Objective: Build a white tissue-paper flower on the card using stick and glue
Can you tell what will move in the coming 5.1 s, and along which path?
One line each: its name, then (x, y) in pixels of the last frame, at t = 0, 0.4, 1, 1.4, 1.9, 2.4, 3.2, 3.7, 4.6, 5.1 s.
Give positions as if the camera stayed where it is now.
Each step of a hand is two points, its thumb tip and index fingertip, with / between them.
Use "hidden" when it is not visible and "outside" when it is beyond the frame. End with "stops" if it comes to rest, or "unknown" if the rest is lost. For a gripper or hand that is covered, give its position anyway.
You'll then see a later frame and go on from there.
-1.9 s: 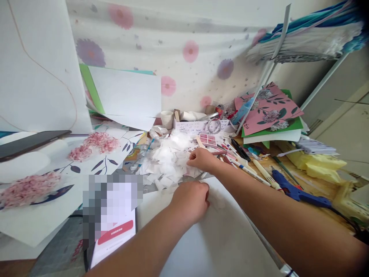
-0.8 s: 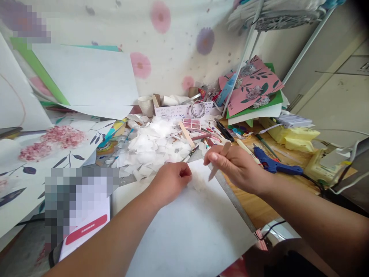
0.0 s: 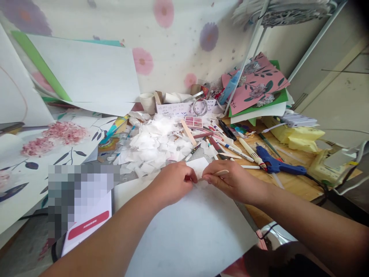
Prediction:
wooden craft stick: (214, 175) (216, 167) (190, 140) (198, 143) (211, 149) (220, 156) (214, 175) (215, 163) (199, 139) (175, 138)
small white tissue piece: hidden hidden hidden (171, 146) (198, 166) (198, 174) (198, 181) (200, 182) hidden hidden
left hand: (187, 182)/(197, 184) (185, 184)/(197, 188) (185, 185)/(194, 192) (179, 172)/(183, 175) (197, 164)/(194, 165) (193, 176)/(193, 179) (193, 181)/(197, 181) (186, 184)/(198, 189) (185, 188)/(200, 188) (185, 189)/(201, 191)
right hand: (205, 175)/(205, 181) (211, 166)/(212, 177) (185, 143)/(184, 144) (177, 151)/(177, 151) (200, 163)/(204, 164) (211, 152)/(214, 168) (204, 177)/(203, 182) (207, 162)/(206, 173) (191, 144)/(193, 149) (170, 146)/(175, 147)

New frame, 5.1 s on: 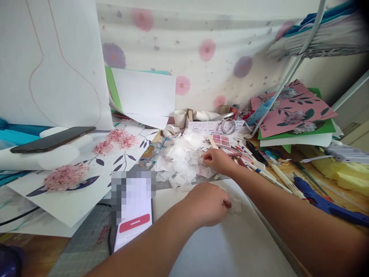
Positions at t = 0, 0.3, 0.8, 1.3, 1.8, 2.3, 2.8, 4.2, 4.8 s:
wooden craft stick: (206, 153) (224, 154) (238, 173) (239, 201) (257, 178) (235, 188) (234, 181) (270, 210) (270, 210)
blue hot glue gun: (321, 202) (321, 202) (321, 202) (321, 202) (321, 202) (321, 202) (321, 202) (321, 202) (316, 195)
small white tissue piece: (201, 161) (214, 166) (230, 186) (231, 189) (232, 197) (227, 192) (225, 191) hidden hidden
left hand: (220, 207)/(236, 214) (218, 194)/(226, 199) (228, 183)/(225, 187) (227, 188)/(226, 193) (225, 195)/(225, 198) (222, 188)/(223, 192) (216, 185)/(219, 188) (221, 186)/(224, 180) (217, 189)/(221, 182)
right hand: (201, 160)/(205, 162) (217, 163)/(221, 165) (236, 186)/(236, 189) (245, 206)/(236, 211) (254, 173)/(247, 187) (232, 186)/(236, 198) (231, 184)/(236, 195) (333, 212)/(304, 197) (343, 213)/(318, 187)

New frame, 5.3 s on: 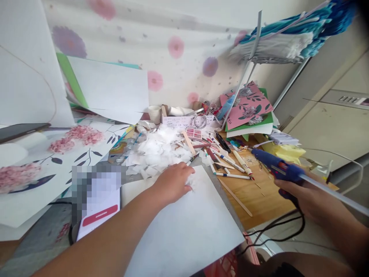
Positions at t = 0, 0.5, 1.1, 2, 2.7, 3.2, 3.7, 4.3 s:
blue hot glue gun: (281, 168) (219, 202) (212, 199) (214, 203) (215, 205) (216, 205) (218, 208) (213, 214)
left hand: (189, 188)/(194, 176) (180, 175)/(187, 173) (179, 174)/(185, 173) stops
right hand: (270, 178)/(269, 170) (218, 214)/(214, 207) (211, 207)/(217, 210) (218, 211)/(220, 214) (219, 210)/(220, 214) (224, 210)/(225, 214) (225, 215)/(226, 218) (222, 217)/(223, 217)

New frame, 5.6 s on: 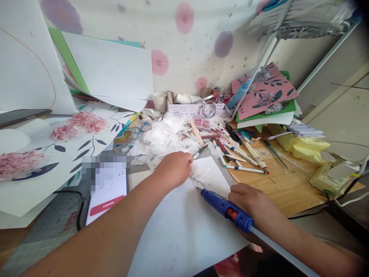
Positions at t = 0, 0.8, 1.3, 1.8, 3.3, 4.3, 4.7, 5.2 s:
blue hot glue gun: (227, 209) (232, 203) (227, 209) (233, 206) (228, 210) (287, 155) (286, 153) (293, 151)
right hand: (234, 210)/(236, 215) (241, 211)/(243, 216) (238, 214)/(236, 215) (241, 213)/(242, 217) (235, 216)/(236, 219) (275, 157)/(276, 163) (275, 157)/(273, 159) (280, 153)/(276, 154)

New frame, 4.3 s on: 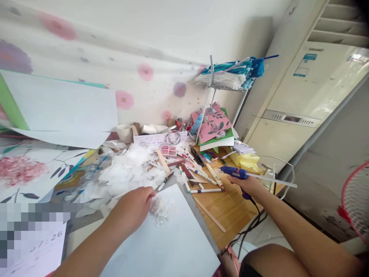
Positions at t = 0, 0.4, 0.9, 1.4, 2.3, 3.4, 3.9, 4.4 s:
wooden craft stick: (209, 215) (209, 215) (209, 215) (209, 215) (209, 215) (210, 209) (219, 221) (234, 240)
small white tissue piece: hidden hidden hidden hidden hidden (123, 165) (126, 180) (171, 245)
left hand: (148, 200)/(153, 204) (149, 199)/(154, 203) (150, 200)/(153, 202) (150, 199)/(153, 204) (147, 200)/(153, 203) (141, 177)/(137, 172) (125, 179)/(122, 183) (165, 246)/(170, 252)
right hand: (228, 177)/(231, 181) (230, 176)/(230, 177) (231, 173)/(230, 173) (229, 178)/(230, 178) (208, 215)/(202, 212) (210, 199)/(204, 203) unknown

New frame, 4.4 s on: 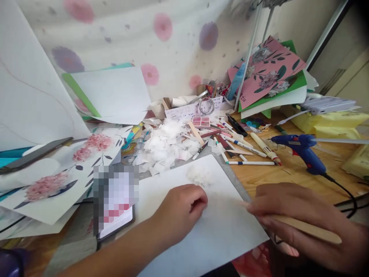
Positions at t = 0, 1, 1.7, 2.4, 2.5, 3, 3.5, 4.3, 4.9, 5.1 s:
wooden craft stick: (297, 225) (211, 204) (209, 198) (251, 161) (227, 146) (167, 159) (196, 157) (219, 175) (221, 189) (216, 202)
small white tissue piece: (207, 206) (204, 194) (200, 187) hidden hidden hidden hidden hidden hidden hidden
small white tissue piece: hidden hidden hidden hidden hidden (168, 164) (183, 171) (193, 181) (199, 188) (198, 190)
left hand: (201, 206)/(206, 211) (198, 198)/(206, 201) (201, 213)/(208, 205) (207, 223)/(200, 237) (203, 222)/(203, 233) (210, 223)/(200, 225) (180, 174)/(180, 173) (186, 184)/(184, 188) (189, 190)/(193, 193) (191, 191)/(193, 193)
right hand: (261, 225)/(246, 218) (221, 212)/(212, 216) (218, 207)/(208, 207) (234, 166)/(233, 174) (215, 149)/(219, 162) (172, 162)/(172, 162) (185, 174)/(192, 176) (202, 179)/(205, 191) (209, 191)/(204, 195) (205, 201)/(200, 201)

